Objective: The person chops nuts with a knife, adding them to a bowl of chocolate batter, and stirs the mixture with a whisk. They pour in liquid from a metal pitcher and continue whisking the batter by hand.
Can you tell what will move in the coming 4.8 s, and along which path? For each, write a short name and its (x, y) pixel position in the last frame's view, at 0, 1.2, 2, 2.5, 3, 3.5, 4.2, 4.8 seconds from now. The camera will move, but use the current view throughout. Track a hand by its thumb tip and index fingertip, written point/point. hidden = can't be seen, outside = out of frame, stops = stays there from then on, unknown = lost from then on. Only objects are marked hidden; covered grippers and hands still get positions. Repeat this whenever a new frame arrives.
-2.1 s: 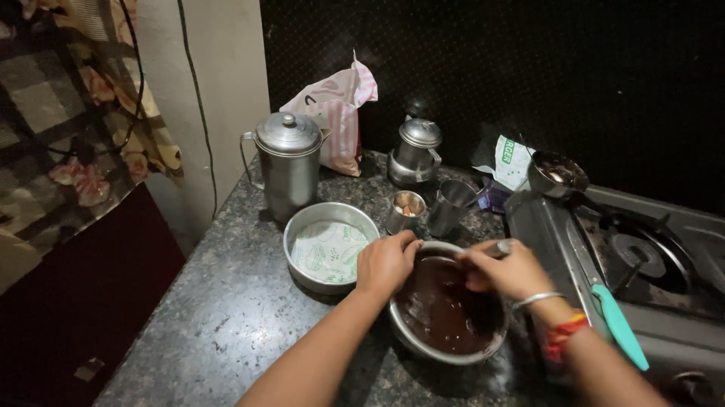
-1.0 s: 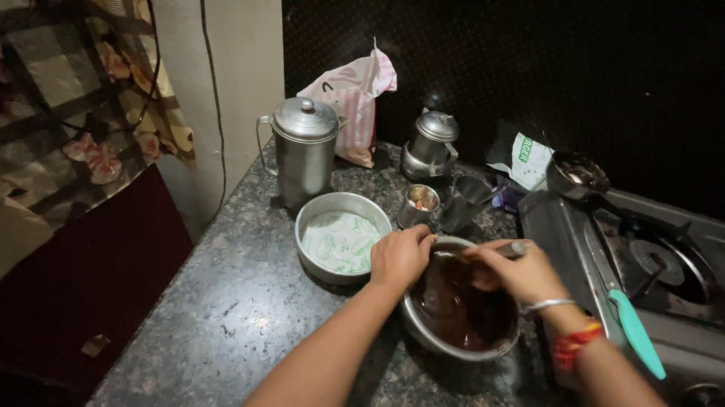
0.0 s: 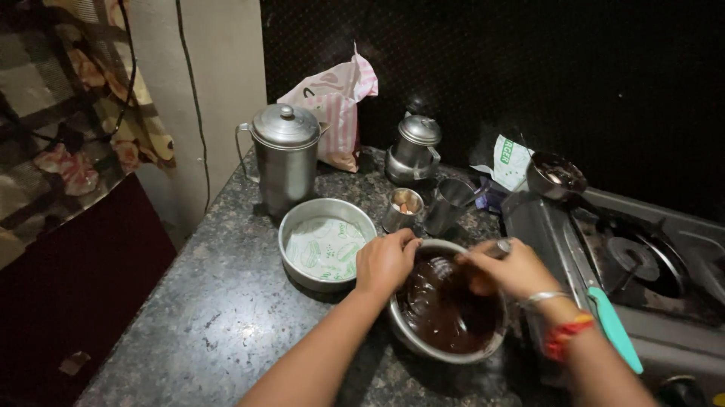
steel wire whisk: (476, 265) (465, 281) (496, 302) (500, 316) (495, 330) (481, 330) (487, 278) (461, 288)
right hand: (469, 256)/(461, 262) (441, 269)/(430, 275) (497, 290)/(491, 305) (487, 306)/(483, 314) (486, 312)/(483, 323) (472, 308)/(465, 324) (482, 268)/(474, 276) (461, 272)/(448, 285)

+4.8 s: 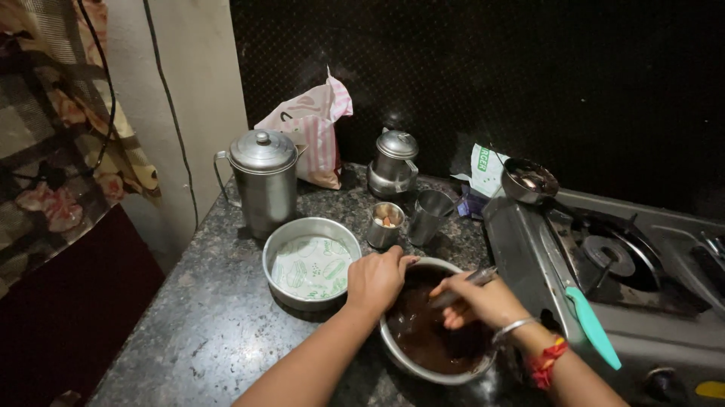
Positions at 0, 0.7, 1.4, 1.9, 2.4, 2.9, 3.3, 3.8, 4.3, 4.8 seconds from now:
steel wire whisk: (450, 296) (556, 225) (468, 304) (531, 268) (447, 297) (453, 300) (463, 295) (482, 286) (481, 224) (356, 209)
steel bowl of chocolate batter: (438, 321) (438, 321) (438, 321) (438, 321) (438, 321) (438, 321) (438, 321) (441, 323) (406, 262) (326, 192)
left hand: (414, 255)/(397, 265) (406, 250)/(394, 261) (404, 250)/(394, 261) (405, 251)/(394, 263) (404, 251)/(395, 262) (405, 253)/(395, 266) (408, 254)/(396, 266) (423, 272)/(395, 286) (391, 204)/(367, 221) (311, 135)/(287, 164)
right hand: (449, 280)/(437, 294) (577, 193)/(550, 216) (464, 282)/(459, 293) (536, 237)/(520, 251) (440, 275)/(429, 280) (432, 280)/(423, 286) (448, 273)/(438, 277) (488, 273)/(479, 278) (503, 222)/(483, 217) (393, 195)/(365, 201)

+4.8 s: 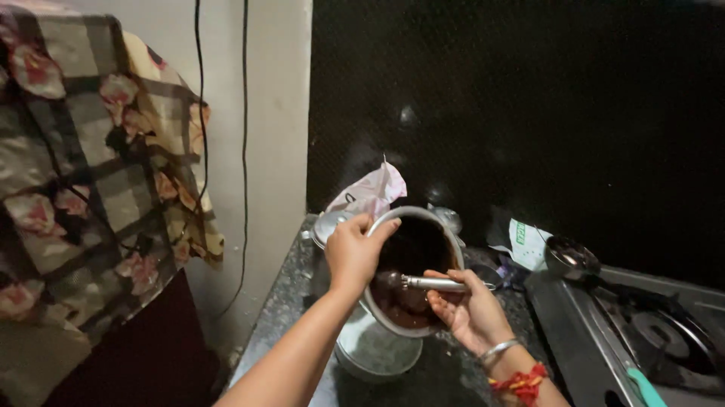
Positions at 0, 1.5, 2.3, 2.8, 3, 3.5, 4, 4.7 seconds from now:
steel wire whisk: (421, 283) (437, 279) (526, 236) (586, 278) (585, 307) (561, 338) (570, 347) (557, 347)
steel bowl of chocolate batter: (412, 271) (413, 253) (449, 289) (499, 331) (513, 357) (517, 373) (516, 374) (507, 372)
left hand: (395, 221)/(371, 243) (390, 205)/(364, 234) (417, 240)/(396, 269) (456, 280)/(439, 308) (465, 304)/(452, 334) (473, 320)/(459, 351) (473, 323)/(455, 352) (474, 322)/(442, 322)
right hand: (456, 272)/(429, 275) (466, 269)/(436, 273) (551, 218)/(528, 227) (608, 259)/(583, 268) (592, 286)/(576, 299) (569, 315)/(560, 330) (573, 322)/(565, 340) (563, 325)/(561, 336)

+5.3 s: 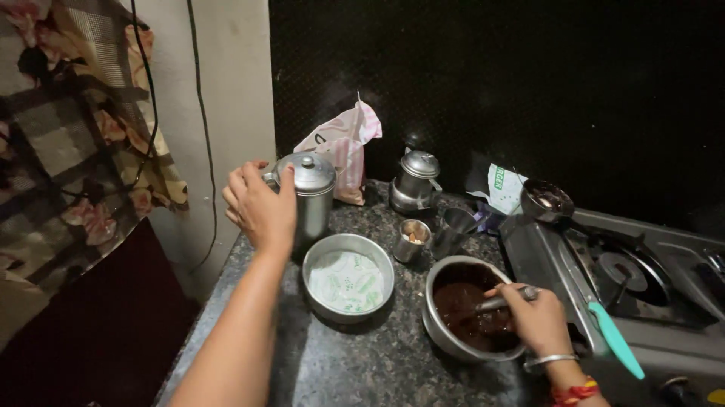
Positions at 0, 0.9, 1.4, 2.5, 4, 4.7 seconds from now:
large lidded steel pitcher: (307, 201) (303, 203) (317, 192) (407, 263) (340, 198) (281, 205)
left hand: (290, 169)/(263, 165) (282, 157)/(282, 172) (319, 133)/(291, 154) (465, 231)/(426, 231) (302, 117)/(314, 148) (232, 152)/(245, 160)
right hand: (506, 287)/(499, 294) (505, 290)/(501, 297) (502, 292)/(496, 300) (499, 292)/(496, 300) (495, 282)/(488, 294) (490, 280)/(485, 296)

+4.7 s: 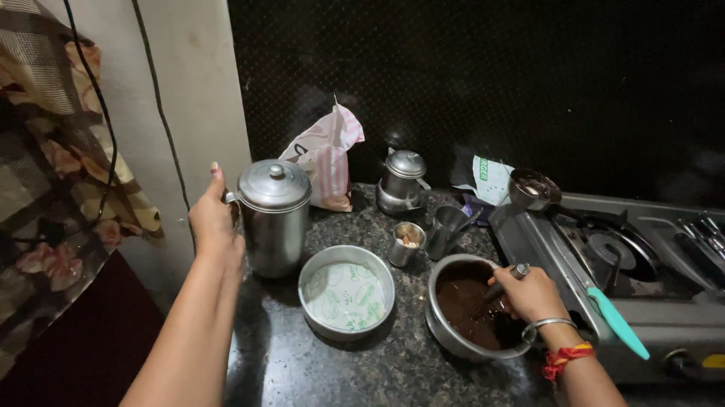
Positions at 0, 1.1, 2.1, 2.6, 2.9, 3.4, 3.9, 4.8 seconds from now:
steel wire whisk: (496, 289) (493, 291) (504, 289) (505, 281) (508, 281) (507, 282) (505, 281) (498, 278)
left hand: (215, 169)/(230, 175) (227, 179)/(242, 188) (431, 258)/(423, 255) (413, 283)/(408, 282) (412, 277)/(405, 278) (413, 276)/(404, 275) (408, 280)/(399, 266) (409, 275)/(407, 275)
right hand: (497, 269)/(493, 285) (497, 271)/(495, 283) (512, 275)/(501, 283) (509, 265)/(500, 276) (513, 266)/(503, 277) (512, 270)/(502, 278) (506, 267)/(501, 278) (500, 261)/(495, 274)

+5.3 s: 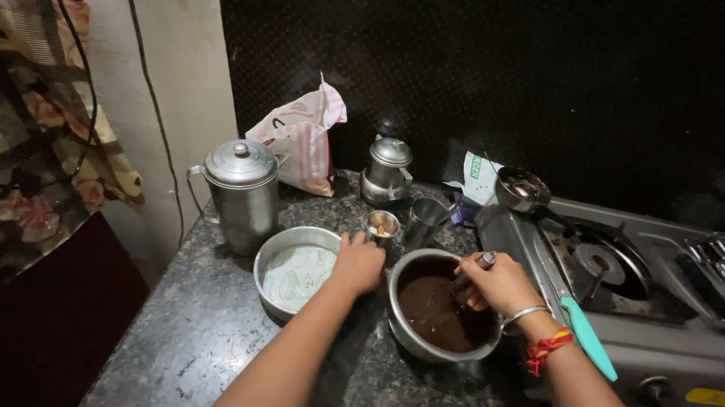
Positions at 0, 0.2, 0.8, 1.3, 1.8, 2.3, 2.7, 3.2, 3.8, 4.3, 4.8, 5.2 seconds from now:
steel wire whisk: (462, 279) (463, 279) (464, 281) (448, 292) (448, 287) (448, 268) (487, 301) (488, 314) (488, 289) (452, 298) (462, 304) (449, 309)
left hand: (377, 270)/(375, 263) (396, 252)/(394, 243) (431, 263)/(430, 255) (412, 252)/(406, 250) stops
right hand: (465, 262)/(461, 275) (466, 263)/(459, 275) (465, 264)/(459, 277) (457, 273)/(441, 280) (443, 267)/(430, 276) (457, 258)/(446, 266) (487, 286)/(484, 302) (484, 296)/(478, 315) (490, 281)/(480, 295) (466, 275)/(452, 287) (466, 284)/(454, 302) (456, 286)/(439, 298)

